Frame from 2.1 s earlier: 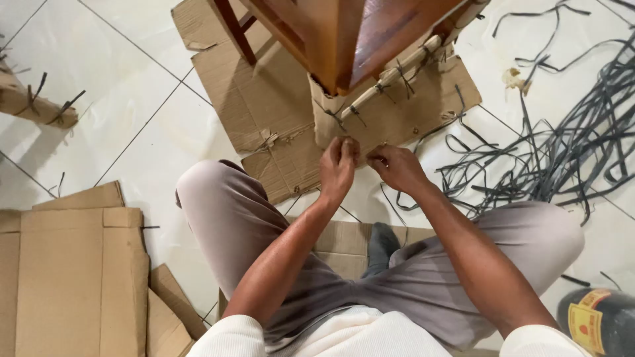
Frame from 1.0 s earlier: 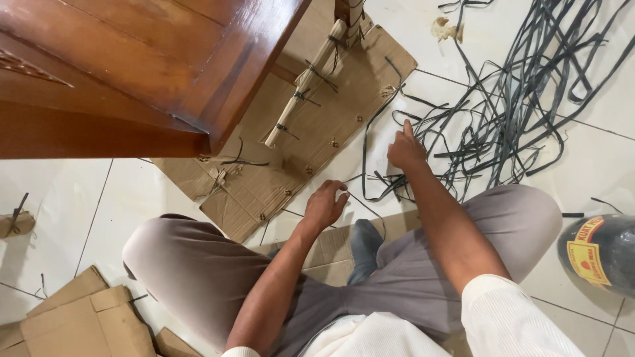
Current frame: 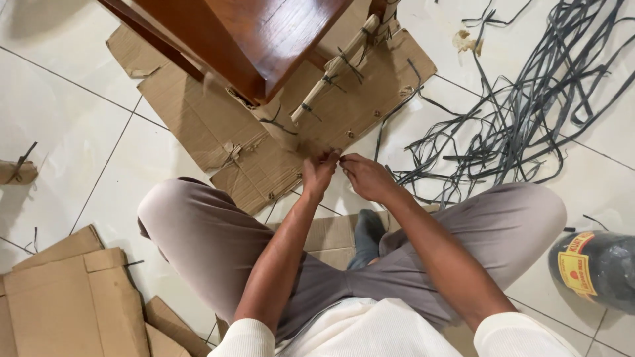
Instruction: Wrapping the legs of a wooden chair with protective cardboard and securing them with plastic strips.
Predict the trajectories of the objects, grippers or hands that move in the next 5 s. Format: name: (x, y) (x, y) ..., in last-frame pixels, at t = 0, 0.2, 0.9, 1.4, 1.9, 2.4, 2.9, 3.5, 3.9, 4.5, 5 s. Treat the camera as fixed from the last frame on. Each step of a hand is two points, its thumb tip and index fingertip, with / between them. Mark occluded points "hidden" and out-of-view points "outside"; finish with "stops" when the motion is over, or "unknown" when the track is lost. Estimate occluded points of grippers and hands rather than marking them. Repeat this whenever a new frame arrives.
short black plastic strip scrap: (339, 157) (362, 141) (419, 122) (419, 122) (419, 122) hidden hidden hidden hidden hidden hidden
tangled bunch of black plastic strips: (521, 114) (521, 114) (521, 114) (521, 114) (531, 109) (517, 90) (497, 69) stops
black plastic strip: hidden hidden hidden hidden hidden hidden hidden (420, 127) (392, 131) (341, 142) (319, 68)
left hand: (337, 153)/(337, 156) (344, 155)/(337, 150) (367, 168)/(362, 159) (379, 193)/(374, 175) (376, 191)/(374, 174) (371, 191)/(370, 177) (367, 189)/(368, 180) (368, 183)/(369, 178) (380, 143)/(381, 146) (344, 140)/(343, 147) (258, 114)/(260, 112)
right hand: (345, 172)/(344, 171) (369, 157)/(365, 156) (428, 160)/(428, 152) (477, 139)/(485, 135) (468, 139)/(463, 139) (437, 138)/(449, 127) (431, 147)/(429, 144) (419, 128)/(420, 121) (399, 140)/(397, 133) (353, 148)/(354, 148) (329, 74)/(331, 75)

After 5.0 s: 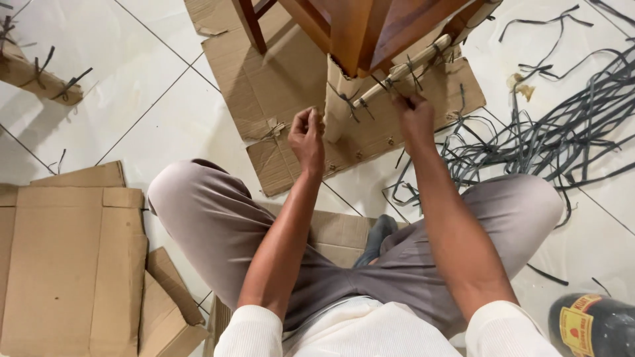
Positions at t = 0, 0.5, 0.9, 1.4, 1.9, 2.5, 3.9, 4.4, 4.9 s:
black plastic strip: (383, 86) (367, 82) (363, 84) hidden hidden (355, 106) (336, 117) stops
left hand: (315, 112)/(316, 111) (350, 113)/(321, 78) (344, 112)/(313, 54) (345, 118)/(329, 52) (347, 118)/(333, 75) (336, 119)/(324, 88) (344, 137)/(342, 136) (333, 124)/(338, 127) (339, 124)/(340, 121)
right hand: (391, 95)/(392, 96) (364, 83)/(369, 89) (356, 88)/(359, 93) (364, 81)/(362, 85) (359, 85)/(364, 97) (369, 107)/(366, 110) (342, 116)/(344, 117) stops

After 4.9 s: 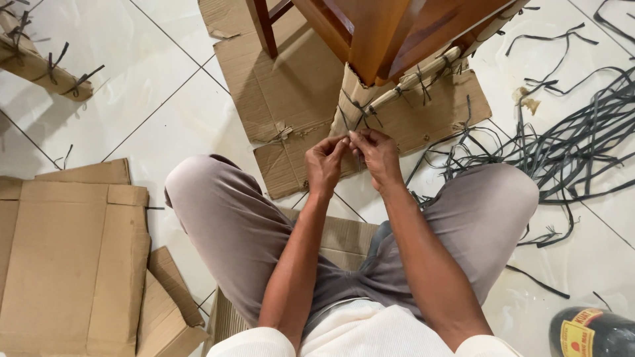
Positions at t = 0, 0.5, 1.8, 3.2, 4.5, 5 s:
black plastic strip: (346, 131) (347, 129) (346, 122) (350, 121) (355, 113) (349, 114)
left hand: (347, 140)/(348, 138) (346, 143)/(349, 138) (345, 125)/(347, 122) (338, 128)/(340, 125) (339, 126)/(348, 117) (348, 134)/(352, 129)
right hand: (351, 133)/(351, 135) (358, 137)/(355, 130) (355, 130)/(354, 127) (367, 126)/(368, 124) (371, 131)/(365, 125) (359, 124)/(348, 115)

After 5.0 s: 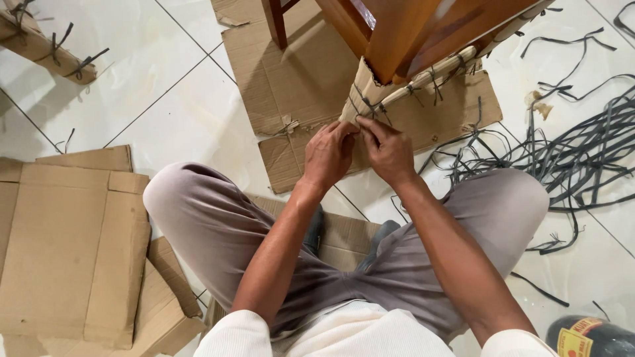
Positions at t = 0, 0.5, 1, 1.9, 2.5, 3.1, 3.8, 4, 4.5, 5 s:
left hand: (353, 137)/(357, 133) (343, 113)/(351, 119) (350, 125)/(352, 123) (353, 124)/(354, 125) (353, 126)/(354, 124) (349, 122)/(351, 117) (347, 116)/(351, 113) (353, 118)/(355, 115) (346, 123)/(349, 115) (354, 156)/(355, 153)
right hand: (365, 128)/(354, 118) (364, 125)/(356, 117) (363, 127)/(360, 120) (361, 128)/(355, 121) (361, 130)/(359, 123) (360, 131)/(361, 126) (358, 137)/(363, 137) (357, 140)/(360, 140) (358, 144)/(359, 137) (361, 160)/(360, 155)

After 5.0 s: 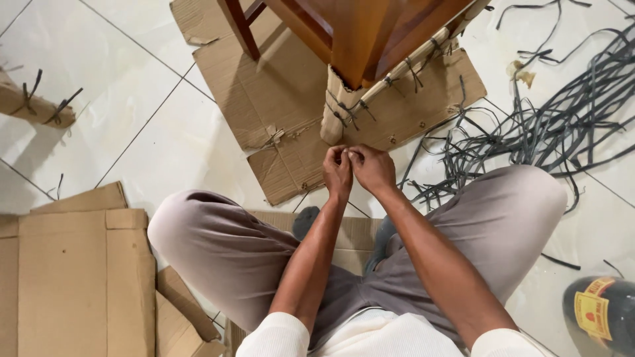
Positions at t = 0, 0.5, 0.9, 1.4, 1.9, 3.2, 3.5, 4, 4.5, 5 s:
black plastic strip: hidden hidden (444, 206) (431, 213) (421, 218) (426, 213) (430, 230) (425, 219) (437, 181) (404, 164)
left hand: (345, 151)/(346, 148) (393, 172)/(392, 176) (442, 212)/(437, 213) (426, 221)/(424, 212) (415, 222)/(414, 212) (428, 208)/(422, 213) (424, 208)/(423, 210) (425, 212)/(426, 208) (425, 236)/(425, 235) (397, 235)/(396, 231)
right hand: (353, 155)/(351, 150) (400, 177)/(397, 178) (452, 221)/(445, 223) (430, 234)/(429, 229) (427, 229)/(431, 220) (427, 222)/(429, 214) (409, 237)/(408, 238) (436, 219)/(427, 216) (438, 201)/(434, 202) (413, 184)/(409, 184)

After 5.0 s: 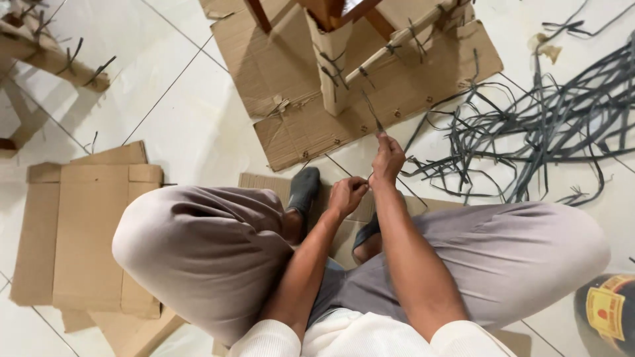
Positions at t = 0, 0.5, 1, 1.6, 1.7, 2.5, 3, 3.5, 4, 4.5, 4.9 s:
black plastic strip: (374, 115) (356, 91) (340, 84) (307, 106) (310, 107) (321, 117) (321, 117) (317, 112) (315, 110) (316, 111) (312, 106)
left hand: (366, 188)/(367, 185) (296, 96)/(297, 80) (306, 85)/(312, 77) (307, 120)/(310, 120) (311, 123)/(313, 122) (330, 134)/(329, 134) (315, 123)/(317, 125) (312, 120)/(314, 122) (318, 116)/(320, 119) (311, 117)/(313, 118) (307, 106)/(311, 109)
right hand: (381, 135)/(378, 136) (360, 98)/(361, 101) (341, 85)/(346, 89) (341, 118)/(341, 128) (333, 119)/(332, 123) (322, 118)/(324, 121) (324, 118)/(326, 122) (319, 120)/(324, 117) (317, 114)/(320, 111) (324, 114)/(320, 109) (318, 110)/(317, 107)

